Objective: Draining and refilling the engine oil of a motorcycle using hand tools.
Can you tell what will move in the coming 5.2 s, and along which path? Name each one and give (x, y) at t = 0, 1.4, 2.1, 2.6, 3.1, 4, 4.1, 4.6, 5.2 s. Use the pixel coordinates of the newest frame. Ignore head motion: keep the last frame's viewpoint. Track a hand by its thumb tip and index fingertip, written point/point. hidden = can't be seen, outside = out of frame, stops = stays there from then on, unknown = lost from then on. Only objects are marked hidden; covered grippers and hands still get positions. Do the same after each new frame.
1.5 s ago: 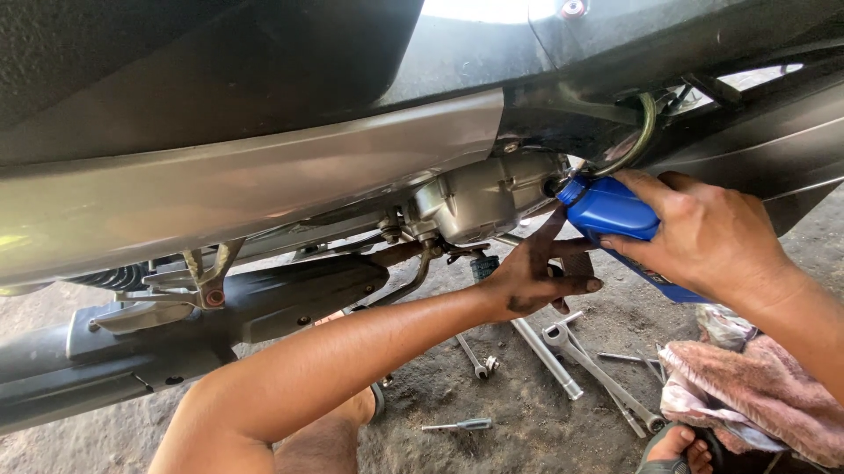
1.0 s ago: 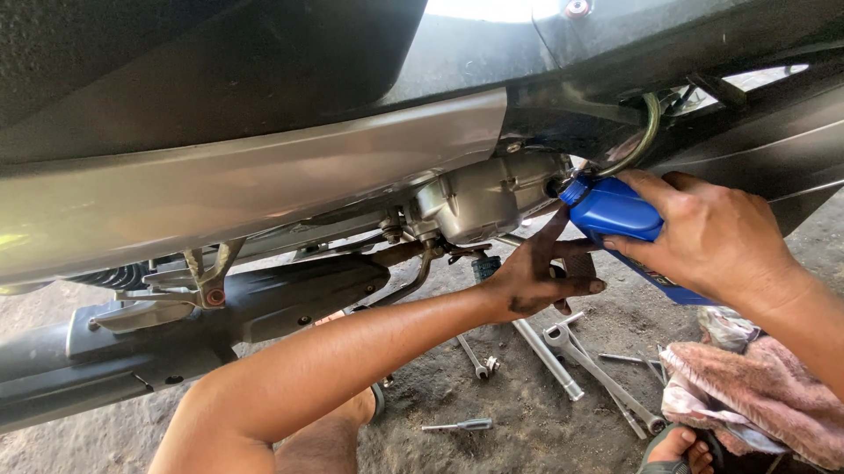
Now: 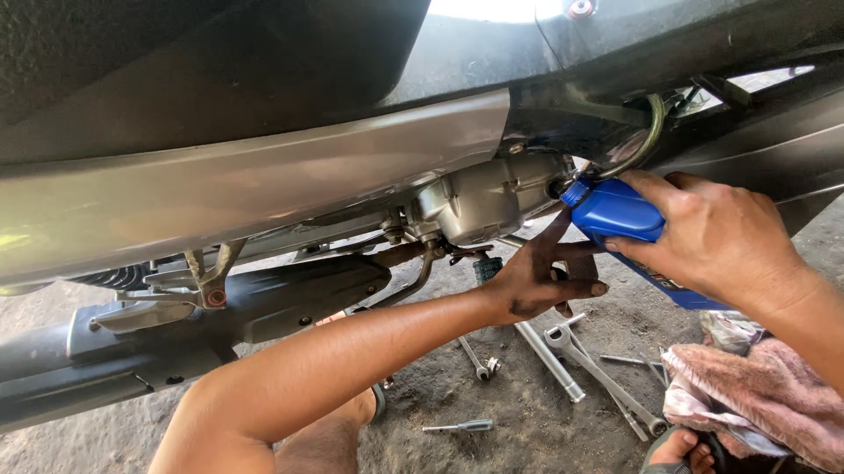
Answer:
right hand: (614, 248)/(630, 177) (612, 248)/(630, 178) (610, 247)/(634, 179) (608, 245)/(631, 179) (608, 245)/(633, 182) (610, 244)/(636, 179) (609, 243)/(635, 179) (608, 240)/(640, 178) (609, 239)/(650, 183)

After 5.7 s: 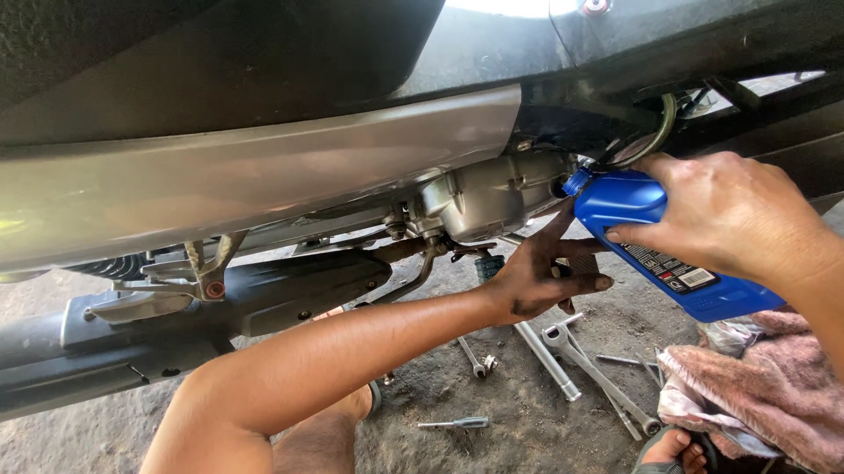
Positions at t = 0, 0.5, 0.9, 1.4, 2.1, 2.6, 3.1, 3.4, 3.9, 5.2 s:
right hand: (614, 241)/(643, 175) (614, 243)/(654, 180) (616, 241)/(660, 185) (617, 242)/(662, 182) (621, 235)/(662, 181) (616, 236)/(666, 185) (613, 238)/(668, 182) (613, 239)/(675, 182) (615, 236)/(682, 195) (614, 233)/(663, 183)

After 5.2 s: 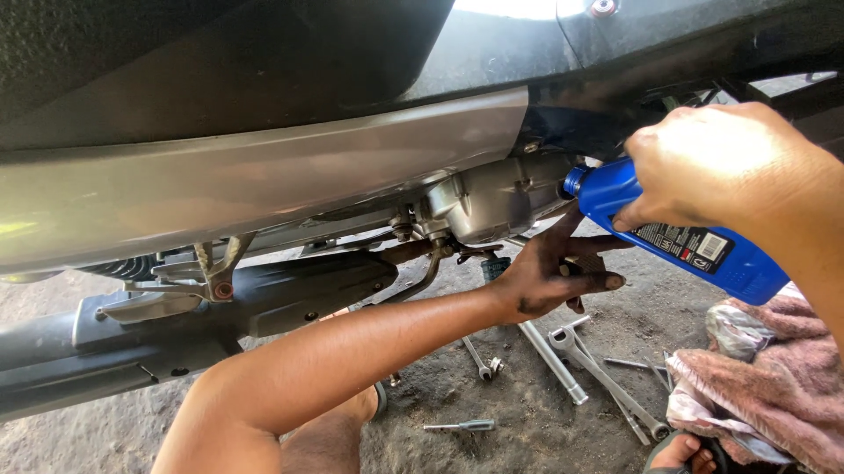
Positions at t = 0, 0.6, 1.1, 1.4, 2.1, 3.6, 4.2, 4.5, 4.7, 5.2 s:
blue oil bottle: (677, 233) (667, 225) (659, 222) (657, 221) (653, 217) (646, 216) stops
left hand: (614, 285)/(592, 184) (610, 280)/(600, 194) (608, 281)/(605, 207) (610, 280)/(606, 212) (613, 279)/(603, 209) (569, 362)/(578, 345) (580, 346)/(606, 320) (589, 348)/(608, 321) (602, 359)/(590, 332) (597, 354)/(604, 329)
right hand: (620, 232)/(671, 182) (616, 229)/(658, 174) (611, 229)/(643, 175) (610, 229)/(633, 173) (607, 223)/(622, 169) (600, 222)/(615, 159) stops

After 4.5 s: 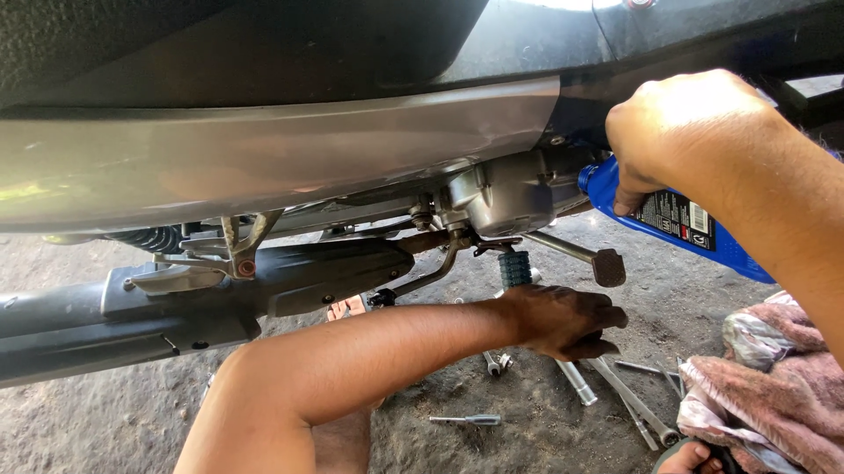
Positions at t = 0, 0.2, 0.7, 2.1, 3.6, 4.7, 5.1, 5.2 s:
blue oil bottle: (675, 216) (674, 216) (673, 217) (670, 217) (671, 251) (718, 310) (744, 344) (772, 331)
black bottle cap: hidden hidden hidden hidden (632, 332) (768, 258) (681, 342) (696, 347)
left hand: (604, 349)/(625, 323) (617, 361)/(605, 334) (612, 356)/(620, 332) (612, 361)/(617, 327) (603, 362)/(604, 338) (651, 266)/(677, 227) (619, 274)/(673, 232) (627, 266)/(665, 226)
right hand: (625, 220)/(646, 160) (625, 222)/(646, 160) (622, 223)/(644, 162) (616, 222)/(637, 161) (632, 255)/(694, 234) (670, 306)/(712, 247) (694, 376)/(673, 319) (680, 359)/(669, 325)

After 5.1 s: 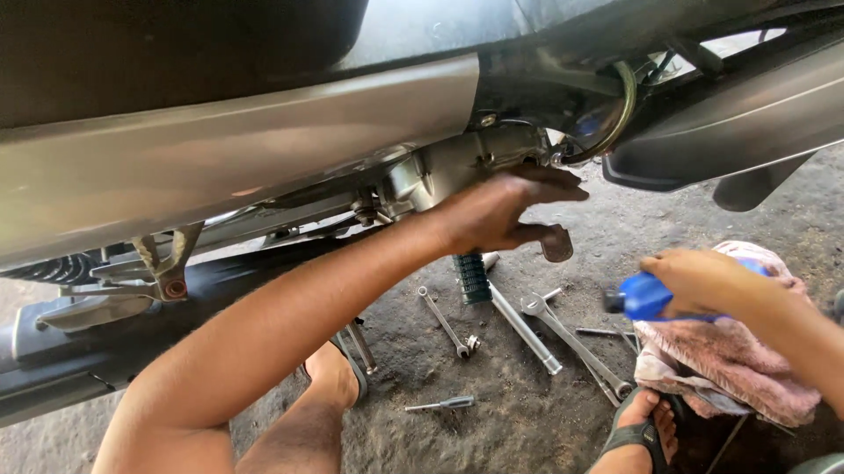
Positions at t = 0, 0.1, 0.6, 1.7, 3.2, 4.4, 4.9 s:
blue oil bottle: (679, 292) (696, 275) (616, 260) stops
black bottle cap: (613, 302) (632, 304) (606, 285) stops
metal oil filler cap with dipstick: (472, 344) (472, 344) (466, 343) (555, 200) (547, 270) (544, 167) (529, 167)
left hand: (557, 243)/(599, 195) (563, 234)/(592, 191) (570, 202)/(584, 182) (548, 164)/(531, 211) (548, 186)/(566, 185) (522, 368)/(520, 343) (523, 362)/(517, 335)
right hand: (646, 329)/(623, 277) (634, 315)/(621, 284) (466, 359)/(475, 332) (556, 214)/(563, 201) (573, 266)/(545, 270) (549, 182)/(554, 160) (547, 187)/(537, 156)

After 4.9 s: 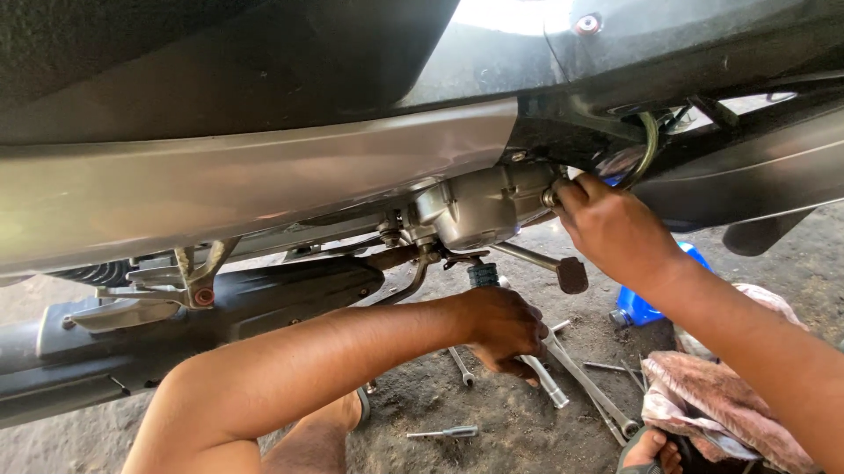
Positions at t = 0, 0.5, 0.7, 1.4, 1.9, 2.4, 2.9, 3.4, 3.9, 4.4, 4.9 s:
large steel wrench: (584, 382) (584, 382) (584, 382) (584, 382) (584, 382) (584, 382) (584, 382) (584, 382) (584, 382) (591, 380) (625, 431)
left hand: (533, 389)/(527, 361) (534, 391)/(526, 365) (533, 389)/(522, 362) (532, 389)/(519, 358) (533, 387)/(524, 359) (534, 387)/(518, 356) (533, 387)/(519, 357) (531, 387)/(516, 357) (532, 389)/(519, 363) (536, 380)/(525, 359) (554, 226)/(550, 214)
right hand: (566, 219)/(558, 189) (570, 222)/(556, 187) (582, 220)/(555, 193) (544, 210)/(569, 188) (548, 208)/(569, 193) (542, 211)/(585, 211) (543, 210)/(574, 188) (548, 211)/(567, 183) (579, 323)/(591, 318) (568, 367)/(581, 359) (592, 372)/(579, 424)

